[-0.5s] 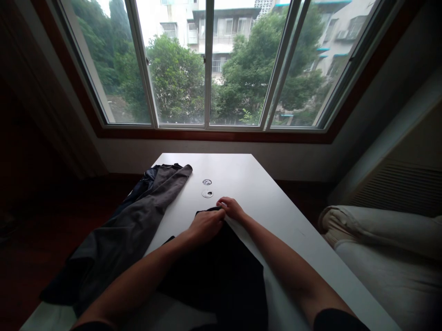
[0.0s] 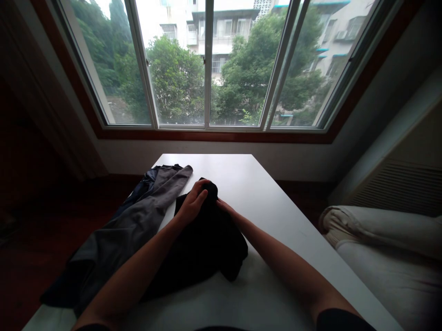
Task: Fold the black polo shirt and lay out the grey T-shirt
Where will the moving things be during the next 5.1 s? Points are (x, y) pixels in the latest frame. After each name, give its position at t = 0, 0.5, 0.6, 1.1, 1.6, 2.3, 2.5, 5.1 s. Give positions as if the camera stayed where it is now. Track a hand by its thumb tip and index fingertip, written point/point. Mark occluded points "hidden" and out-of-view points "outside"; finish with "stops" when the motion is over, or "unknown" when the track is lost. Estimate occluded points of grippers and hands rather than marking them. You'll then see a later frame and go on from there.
black polo shirt: (206, 241) (212, 239) (214, 238) (215, 237) (217, 224) (202, 229) (202, 229) (221, 112)
left hand: (207, 191)/(209, 183) (197, 198)/(195, 189) (196, 203)/(193, 194) (195, 221)/(200, 218) (184, 181)/(188, 180) (183, 181)/(188, 175) (188, 181)/(189, 175) unknown
right hand: (213, 204)/(208, 201) (225, 193)/(223, 198) (228, 192)/(226, 197) (231, 188)/(229, 193) (239, 184)/(232, 186) (218, 211)/(212, 203) (217, 204)/(213, 202) outside/(436, 29)

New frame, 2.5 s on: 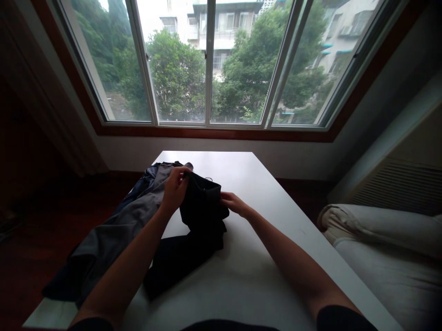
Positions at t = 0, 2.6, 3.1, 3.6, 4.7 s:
black polo shirt: (203, 226) (224, 107) (406, 82) hidden hidden
right hand: (218, 201)/(213, 199) outside unknown

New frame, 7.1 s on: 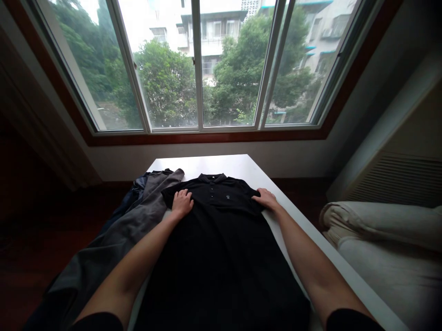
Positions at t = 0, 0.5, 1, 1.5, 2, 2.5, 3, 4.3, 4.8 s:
black polo shirt: (218, 241) (219, 242) (220, 241) (220, 241) (219, 240) (218, 241) (219, 244) (222, 242) (223, 232)
left hand: (194, 201)/(193, 195) outside (263, 309)/(270, 314) outside/(287, 323) (250, 280)/(267, 264) (272, 292)/(273, 290) (267, 302)/(273, 297) (203, 199)/(200, 192) (206, 188)/(200, 183)
right hand: (254, 198)/(256, 195) (258, 188)/(259, 185) (265, 191)/(264, 186) (262, 188)/(262, 186) (266, 187)/(267, 185) (262, 192)/(264, 190) (272, 189)/(271, 185) (234, 197)/(238, 190) unknown

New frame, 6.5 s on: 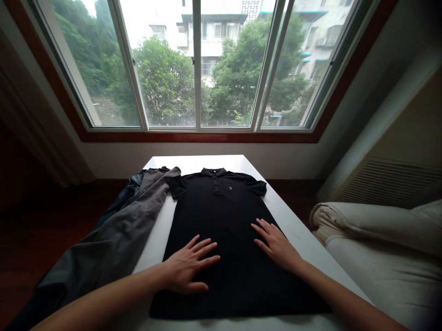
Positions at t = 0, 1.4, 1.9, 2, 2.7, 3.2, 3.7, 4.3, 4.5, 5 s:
left hand: (207, 296)/(221, 259) outside/(288, 312) outside/(285, 311) outside/(285, 312) (265, 327)/(282, 309) (263, 316)/(281, 309) (233, 233)/(239, 233) unknown
right hand: (256, 241)/(251, 225) (261, 187)/(263, 184) (239, 185)/(238, 183) (241, 184)/(240, 184) (233, 187)/(236, 182) (233, 181)/(236, 180) (230, 183)/(230, 181) (189, 218)/(186, 208) (184, 236)/(179, 222) (186, 245)/(178, 232)

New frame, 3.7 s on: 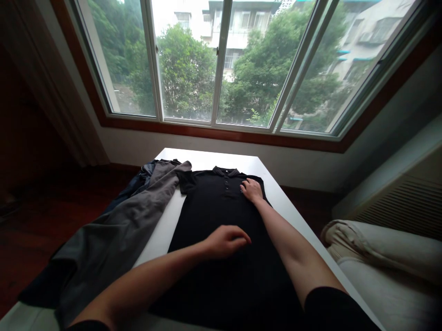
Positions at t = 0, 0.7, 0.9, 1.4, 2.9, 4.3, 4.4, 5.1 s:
right hand: (241, 185)/(242, 183) (196, 215)/(194, 204) (190, 233)/(186, 217) (191, 243)/(184, 228) (192, 238)/(186, 227) (192, 235)/(186, 226) stops

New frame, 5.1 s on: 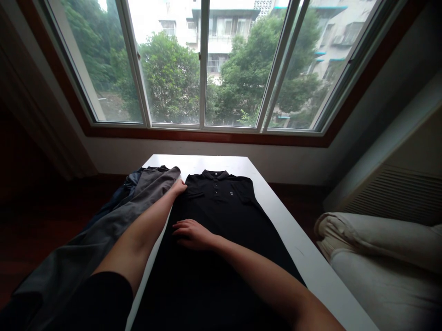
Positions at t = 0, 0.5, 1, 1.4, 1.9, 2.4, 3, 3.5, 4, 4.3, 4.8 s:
black polo shirt: (216, 240) (216, 240) (215, 241) (215, 242) (213, 245) (215, 246) (214, 248) (216, 246) (216, 239) (215, 234) (215, 240)
left hand: (188, 186)/(185, 184) (189, 188)/(186, 183) (184, 193)/(184, 190) (183, 198)/(182, 192) (177, 200)/(177, 194) (202, 232)/(206, 222) outside (214, 320)/(217, 310) (181, 199)/(182, 199) (184, 183)/(185, 179) (186, 184)/(187, 182)
right hand: (178, 245)/(172, 238) (178, 245)/(172, 237) (201, 209)/(198, 210) (234, 202)/(235, 193) (237, 208)/(242, 199) (234, 206)/(239, 198) (234, 206)/(239, 197) (244, 190)/(247, 187) (243, 180)/(246, 180) (240, 179)/(243, 181) (245, 180)/(245, 180)

